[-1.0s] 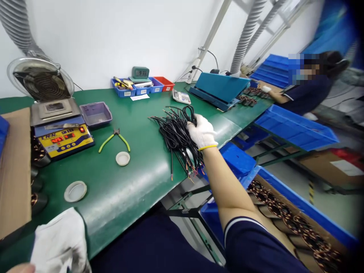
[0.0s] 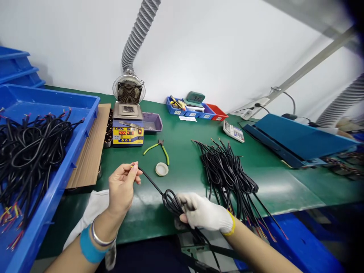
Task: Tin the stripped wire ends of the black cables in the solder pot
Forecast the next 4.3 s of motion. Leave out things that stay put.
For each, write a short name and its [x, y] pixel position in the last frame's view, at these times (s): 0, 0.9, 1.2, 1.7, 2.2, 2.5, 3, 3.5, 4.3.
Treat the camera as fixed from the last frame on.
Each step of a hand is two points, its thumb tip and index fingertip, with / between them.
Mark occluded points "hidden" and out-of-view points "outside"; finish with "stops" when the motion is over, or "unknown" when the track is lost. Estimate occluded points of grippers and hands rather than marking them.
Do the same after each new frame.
coiled black cable: [181, 210] [185, 222] [190, 222] [215, 210] [219, 191] [217, 188] [207, 184] [186, 211] [165, 232]
left hand: [139, 166]/[137, 168] [145, 169]/[141, 169] [145, 170]/[142, 172] [140, 170]/[140, 174] [137, 172]/[141, 169] [139, 175]/[142, 175] [158, 192]/[149, 198] [143, 173]/[147, 169] [141, 170]/[139, 174]
right hand: [180, 221]/[179, 215] [183, 232]/[177, 223] [188, 231]/[184, 225] [207, 214]/[206, 216] [217, 194]/[211, 197] [215, 191]/[209, 194] [201, 189]/[200, 188] [200, 213]/[188, 204] [174, 241]/[166, 226]

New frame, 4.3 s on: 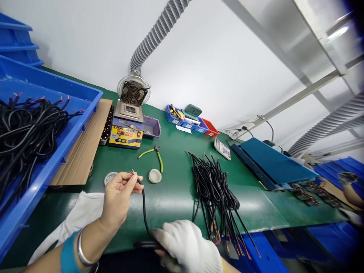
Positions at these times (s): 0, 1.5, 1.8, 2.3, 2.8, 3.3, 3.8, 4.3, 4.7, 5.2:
coiled black cable: [156, 244] [225, 210] [215, 184] [160, 190] [156, 194] [171, 145] [162, 91] [168, 91] [155, 83] [152, 81]
left hand: [140, 175]/[136, 178] [135, 169]/[131, 174] [166, 247]/[164, 245] outside/[164, 248] outside/[164, 250] outside/[164, 250] [164, 235]/[162, 218] [167, 230]/[163, 217] stops
right hand: [162, 254]/[155, 237] [221, 220]/[210, 209] [212, 189]/[211, 193] [160, 192]/[157, 184] [161, 196]/[156, 187] [168, 148]/[166, 141] [161, 98]/[164, 101] [167, 95]/[168, 103] [159, 88]/[158, 88] [157, 85]/[156, 85]

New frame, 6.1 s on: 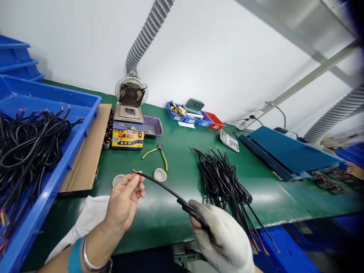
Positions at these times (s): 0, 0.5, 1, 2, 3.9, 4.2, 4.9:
coiled black cable: [196, 215] [180, 229] [156, 239] [142, 84] hidden [180, 225] [198, 228]
left hand: [141, 177]/[139, 176] [132, 175]/[132, 174] [128, 172]/[129, 172] [158, 192]/[160, 193] unknown
right hand: [199, 220]/[190, 203] [188, 234]/[180, 217] [164, 237]/[158, 227] [146, 90]/[148, 88] unknown

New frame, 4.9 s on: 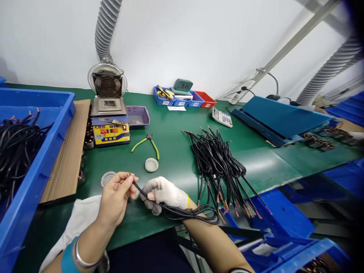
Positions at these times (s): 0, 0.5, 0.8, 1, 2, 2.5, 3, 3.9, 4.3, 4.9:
coiled black cable: [185, 213] [186, 222] [185, 228] [186, 230] [152, 194] [151, 148] [135, 107] [136, 109] [86, 107] [55, 107]
left hand: [135, 176]/[132, 177] [137, 177]/[135, 184] [134, 177]/[133, 180] [133, 178]/[131, 178] [163, 267]/[160, 247] [162, 265]/[161, 245] [167, 246]/[160, 231] [160, 245]/[159, 227] [160, 238]/[156, 223] [156, 213]/[153, 211]
right hand: [147, 197]/[143, 198] [141, 205]/[138, 205] [141, 203]/[137, 204] [142, 200]/[138, 201] [124, 175]/[125, 174] [125, 121]/[130, 122] [117, 90]/[120, 87] [115, 73]/[120, 77] [41, 32]/[45, 37] [38, 119]/[50, 96]

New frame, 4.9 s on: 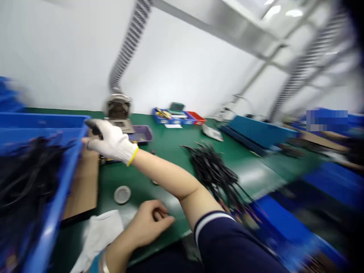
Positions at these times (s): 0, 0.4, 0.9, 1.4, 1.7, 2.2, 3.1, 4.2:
coiled black cable: hidden hidden [201, 186] [174, 195] [178, 203] [178, 213] [188, 213] [174, 182]
left hand: [174, 220]/[171, 219] [175, 213]/[170, 213] [158, 190]/[154, 182] [146, 184]/[141, 181] [147, 185]/[142, 185] [148, 186]/[144, 188] [156, 190]/[149, 192] outside/[182, 251]
right hand: [84, 140]/[89, 122] [205, 162]/[209, 158] [200, 192]/[195, 187] [174, 203]/[169, 188] [155, 205]/[151, 191] [156, 218]/[152, 212] [167, 212]/[165, 209] [137, 196]/[143, 196]

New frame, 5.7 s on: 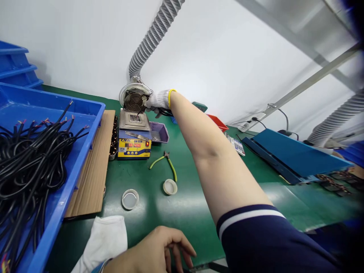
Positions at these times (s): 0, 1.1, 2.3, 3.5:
coiled black cable: [163, 111] [188, 233] [208, 243] [213, 243]
left hand: outside/[195, 258] [173, 215]/[181, 214] [171, 206]/[166, 209] [174, 208]/[165, 206]
right hand: [145, 108]/[147, 111] [240, 219]/[246, 210] [165, 246]/[165, 240] [163, 244]/[165, 238]

